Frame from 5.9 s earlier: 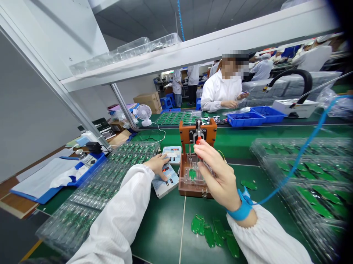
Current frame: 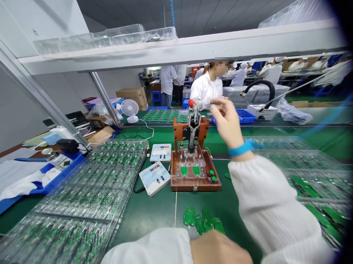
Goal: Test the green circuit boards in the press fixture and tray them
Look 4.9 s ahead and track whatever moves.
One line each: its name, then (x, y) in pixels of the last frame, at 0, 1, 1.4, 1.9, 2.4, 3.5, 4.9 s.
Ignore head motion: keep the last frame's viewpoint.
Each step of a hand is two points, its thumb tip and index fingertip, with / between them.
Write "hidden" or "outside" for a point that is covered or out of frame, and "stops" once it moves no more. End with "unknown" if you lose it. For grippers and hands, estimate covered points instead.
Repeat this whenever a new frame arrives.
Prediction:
red-handled press lever: (192, 104) (192, 104) (192, 104) (192, 104) (192, 104) (192, 104) (193, 95)
green oval circuit board: (184, 171) (204, 198) outside outside hidden hidden hidden
green oval circuit board: (196, 171) (211, 200) outside outside hidden hidden hidden
green oval circuit board: (189, 217) (189, 217) (189, 217) (189, 217) hidden (185, 178) (185, 171)
green oval circuit board: (218, 226) (218, 226) (218, 226) (218, 226) (218, 226) (213, 185) (196, 171)
right hand: (209, 109)/(209, 106) (208, 199)/(205, 196) outside outside (339, 205)/(335, 200) (214, 193)/(212, 185) (192, 81)/(185, 90)

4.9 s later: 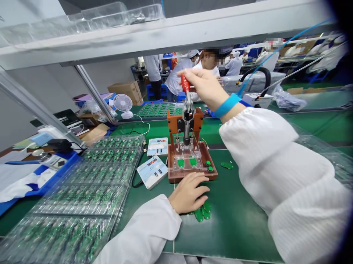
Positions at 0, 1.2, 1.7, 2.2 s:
red-handled press lever: (185, 83) (190, 131) stops
left hand: (207, 196)/(209, 191) (195, 188)/(197, 191) (159, 171)/(160, 150) (160, 173)/(160, 151)
right hand: (183, 68)/(177, 79) (190, 152)/(184, 137) stops

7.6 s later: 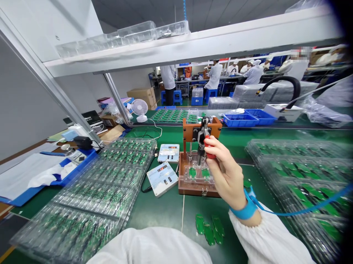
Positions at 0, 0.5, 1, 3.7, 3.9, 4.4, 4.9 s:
red-handled press lever: (210, 147) (212, 98) (203, 102) stops
green oval circuit board: (200, 224) (200, 224) (200, 224) (200, 224) (200, 224) (200, 219) (192, 173)
green oval circuit board: (218, 226) (218, 226) (218, 226) (218, 226) (218, 226) (219, 225) (211, 176)
right hand: (208, 160)/(202, 149) (215, 81)/(202, 84) (223, 113)/(222, 106) (289, 234)/(278, 225) (237, 249)/(230, 243) (221, 237)/(215, 220) (209, 182)/(208, 175)

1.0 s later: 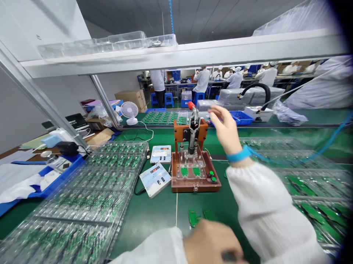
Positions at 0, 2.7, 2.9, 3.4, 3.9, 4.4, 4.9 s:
green oval circuit board: (192, 218) (192, 218) (192, 218) (193, 214) (184, 171) stops
green oval circuit board: (208, 216) (208, 216) (208, 216) (210, 216) (201, 172) (199, 172) (200, 169)
right hand: (209, 114)/(208, 108) (264, 212)/(256, 207) (225, 233)/(220, 229) (212, 226)/(206, 212) (200, 178)/(199, 171) (197, 177)/(196, 171) (201, 111)/(198, 111)

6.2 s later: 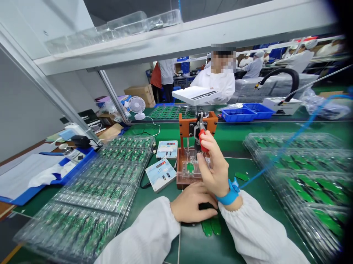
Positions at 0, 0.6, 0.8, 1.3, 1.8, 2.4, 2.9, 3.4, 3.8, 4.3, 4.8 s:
left hand: (218, 213)/(217, 210) (168, 177)/(171, 154) (169, 178)/(171, 154) (164, 177)/(167, 152) (164, 179)/(167, 153) (165, 182)/(167, 154) (138, 154)/(139, 156) (143, 156)/(139, 157) (138, 151)/(135, 151) (136, 154)/(132, 154) (135, 154)/(132, 154)

